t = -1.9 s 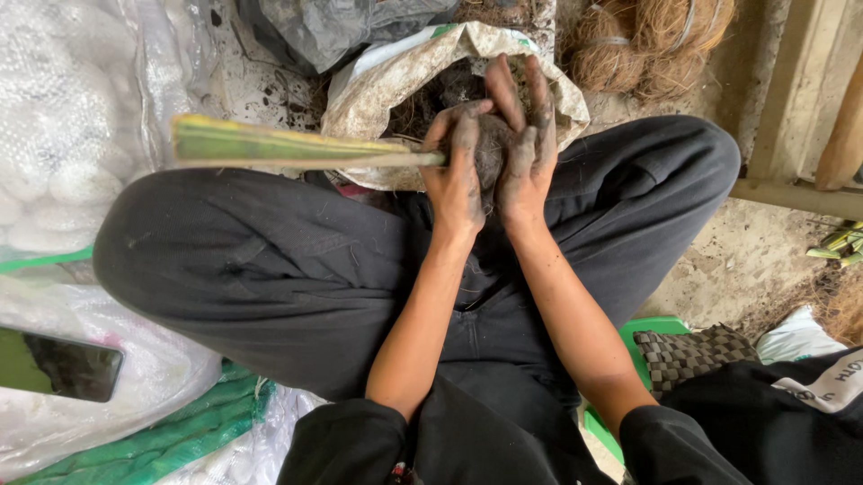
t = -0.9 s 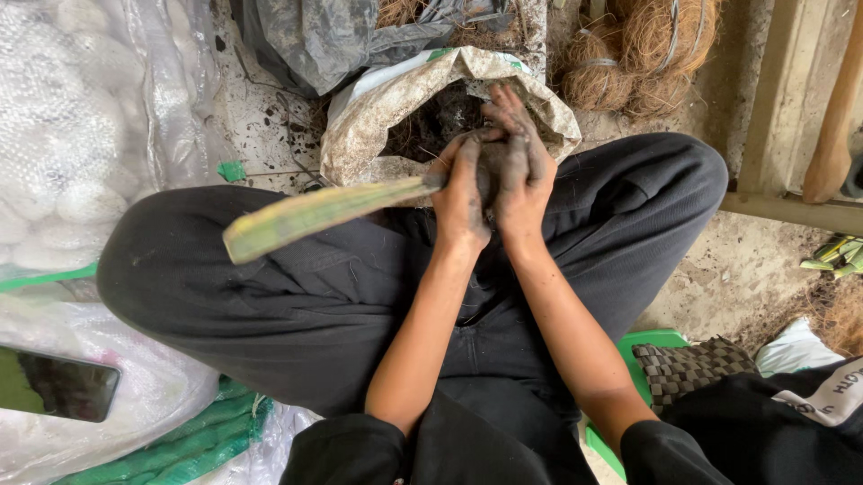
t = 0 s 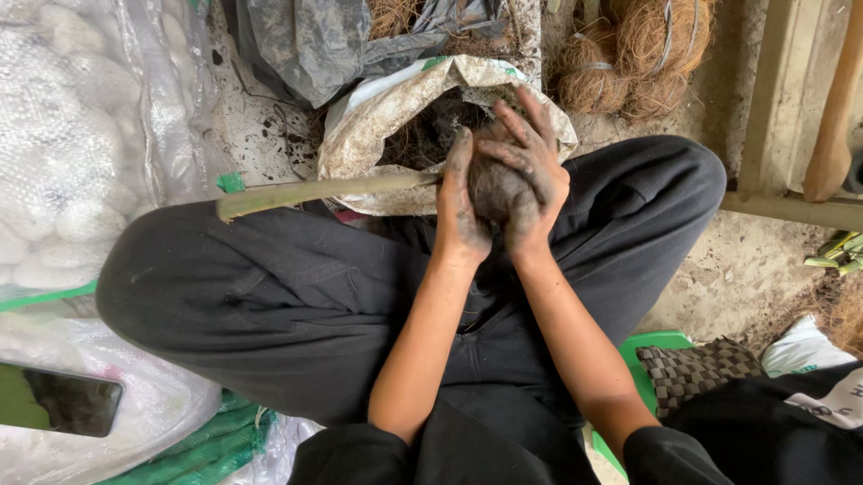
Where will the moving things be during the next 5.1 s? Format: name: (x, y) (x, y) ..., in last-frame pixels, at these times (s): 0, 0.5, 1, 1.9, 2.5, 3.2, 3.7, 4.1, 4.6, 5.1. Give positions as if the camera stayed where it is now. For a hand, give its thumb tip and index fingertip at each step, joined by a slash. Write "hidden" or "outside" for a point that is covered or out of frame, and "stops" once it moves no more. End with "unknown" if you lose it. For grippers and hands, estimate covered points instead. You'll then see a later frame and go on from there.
snake plant cutting with soil root ball: (495, 182) (497, 176) (505, 177) (495, 199) (503, 173) (492, 157) (484, 169) (492, 176) (485, 180) (504, 191)
left hand: (463, 148)/(489, 132) (492, 163)/(495, 135) (526, 171)/(439, 90) (458, 170)/(466, 88) (504, 166)/(502, 123) (485, 159)/(471, 111) (445, 137)/(475, 106) (476, 152)/(493, 141) (456, 161)/(478, 145) (473, 141)/(447, 94)
right hand: (528, 195)/(487, 155) (587, 132)/(501, 99) (536, 154)/(519, 140) (510, 171)/(491, 168) (535, 165)/(515, 155) (494, 160)/(499, 132) (481, 173)/(494, 149) (525, 152)/(516, 116) (521, 153)/(494, 110) (530, 157)/(500, 158)

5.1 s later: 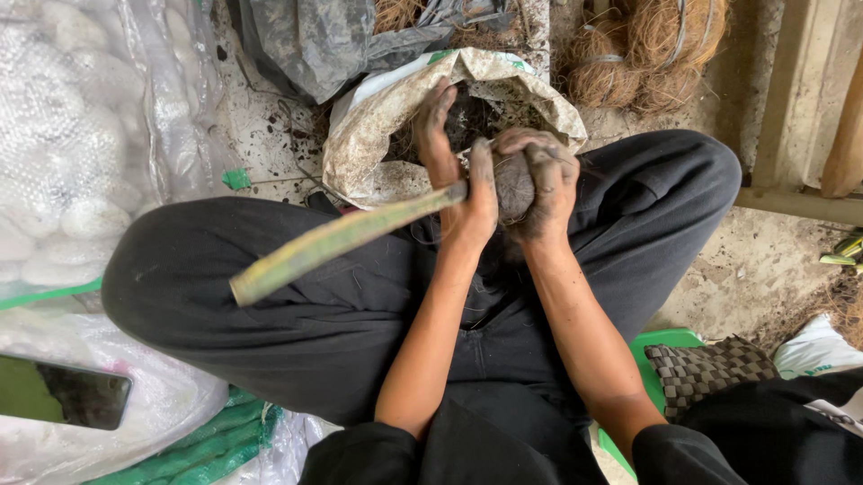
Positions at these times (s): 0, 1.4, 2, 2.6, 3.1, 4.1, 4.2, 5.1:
snake plant cutting with soil root ball: (510, 187) (511, 186) (499, 191) (510, 190) (492, 179) (509, 185) (509, 190) (440, 187)
left hand: (479, 136)/(452, 89) (502, 149)/(520, 149) (480, 143)/(497, 137) (497, 150)/(457, 93) (481, 147)/(502, 140) (491, 162)/(474, 118) (492, 158)/(465, 111) (421, 155)/(414, 168)
right hand: (536, 153)/(507, 154) (599, 143)/(546, 83) (510, 187)/(485, 157) (521, 164)/(500, 153) (525, 164)/(510, 99) (547, 140)/(508, 126) (514, 147)/(486, 150) (434, 125)/(464, 71)

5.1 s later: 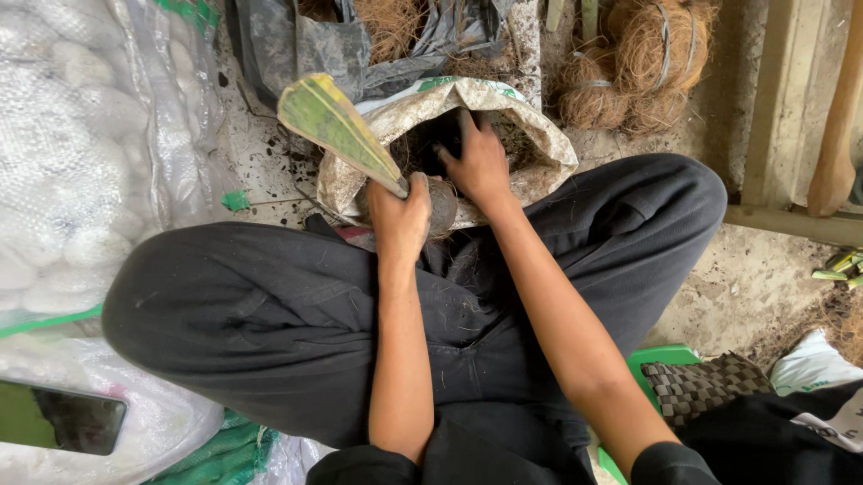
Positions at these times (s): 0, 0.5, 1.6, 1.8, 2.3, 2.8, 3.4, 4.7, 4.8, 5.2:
snake plant cutting with soil root ball: (436, 206) (438, 198) (463, 206) (459, 202) (448, 199) (447, 192) (453, 185) (475, 176) (479, 178) (485, 186)
left hand: (417, 175)/(411, 188) (420, 154)/(394, 146) (489, 188)/(463, 161) (475, 177)/(447, 157) (462, 175)/(437, 164) (438, 156)/(443, 167) (434, 158)/(433, 134) (459, 168)/(447, 134) (461, 173)/(456, 135) (480, 173)/(480, 140)
right hand: (430, 146)/(459, 95) (445, 144)/(459, 107) (502, 162)/(508, 127) (501, 152)/(505, 128) (542, 132)/(543, 123) (579, 127)/(578, 110) (465, 207)/(462, 183) (474, 187)/(480, 141) (477, 188)/(483, 139) (498, 168)/(493, 138)

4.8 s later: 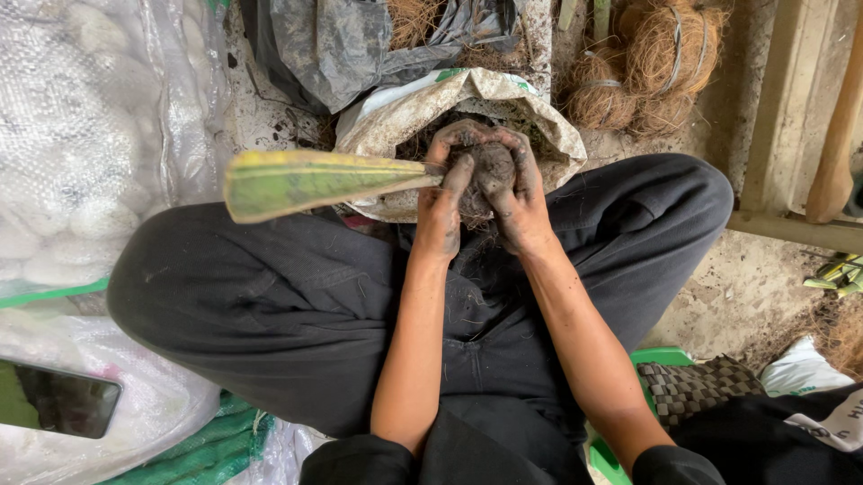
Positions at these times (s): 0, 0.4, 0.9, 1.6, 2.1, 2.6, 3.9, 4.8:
snake plant cutting with soil root ball: (485, 172) (492, 181) (479, 174) (480, 174) (501, 174) (506, 175) (496, 197) (498, 197)
left hand: (468, 166)/(464, 129) (488, 167)/(489, 134) (434, 159)/(453, 169) (456, 150)/(463, 133) (508, 196)/(487, 117) (498, 175)/(496, 145) (501, 169)/(504, 163) (495, 180)/(500, 159)
right hand: (484, 182)/(491, 134) (506, 163)/(501, 134) (470, 214)/(490, 136) (474, 188)/(481, 144) (551, 164)/(509, 128) (513, 187)/(525, 124) (520, 171)/(526, 110) (569, 154)/(533, 108)

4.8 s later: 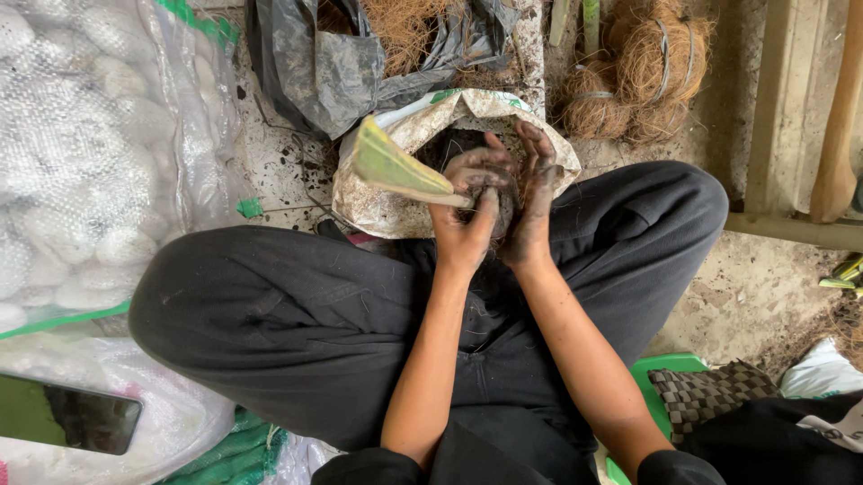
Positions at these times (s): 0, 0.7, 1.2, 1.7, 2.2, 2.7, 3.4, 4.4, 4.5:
snake plant cutting with soil root ball: (498, 209) (482, 203) (480, 204) (490, 213) (492, 204) (496, 207) (496, 225) (516, 221) (516, 216)
left hand: (494, 193)/(498, 172) (460, 173)/(448, 147) (473, 179)/(479, 176) (469, 163)/(432, 134) (475, 173)/(486, 164) (484, 168)/(458, 133) (468, 187)/(468, 127) (522, 191)/(533, 195) (522, 186)/(529, 194)
right hand: (564, 165)/(528, 122) (494, 185)/(482, 179) (499, 171)/(504, 119) (501, 188)/(481, 174) (520, 189)/(518, 130) (513, 186)/(497, 168) (500, 193)/(480, 185) (556, 174)/(514, 155) (546, 164)/(509, 161)

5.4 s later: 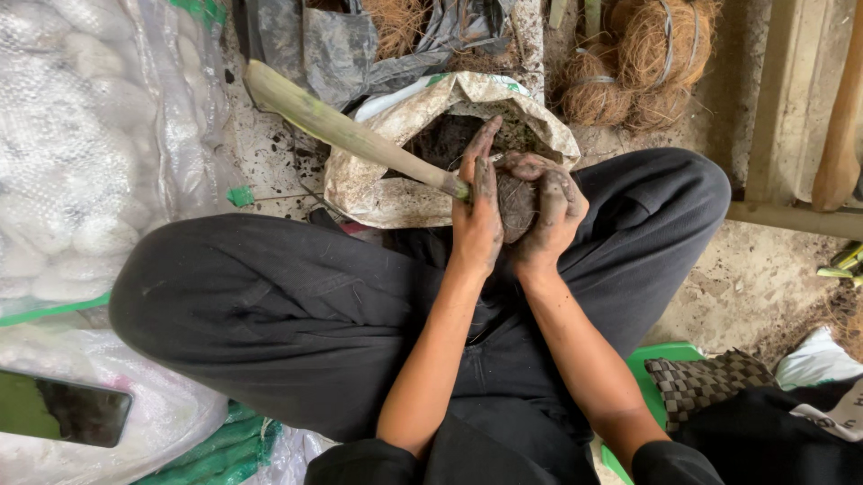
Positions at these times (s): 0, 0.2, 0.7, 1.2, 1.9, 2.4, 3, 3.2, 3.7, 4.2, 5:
snake plant cutting with soil root ball: (512, 206) (510, 207) (518, 202) (495, 206) (496, 202) (497, 202) (499, 200) (491, 203) (499, 210) (490, 197) (495, 195)
left hand: (487, 156)/(495, 115) (495, 167)/(513, 148) (509, 184)/(498, 142) (469, 166)/(490, 164) (474, 156)/(452, 120) (498, 173)/(503, 166) (483, 162)/(471, 128) (486, 160)/(496, 167) (481, 157)/(464, 110) (479, 163)/(487, 159) (477, 160)/(485, 135)
right hand: (552, 177)/(524, 166) (547, 188)/(520, 173) (557, 175)/(510, 135) (518, 198)/(496, 157) (504, 184)/(492, 170) (507, 162)/(517, 106) (526, 185)/(500, 158) (497, 198)/(486, 143) (497, 178)/(479, 168) (519, 175)/(491, 137) (516, 182)/(495, 135)

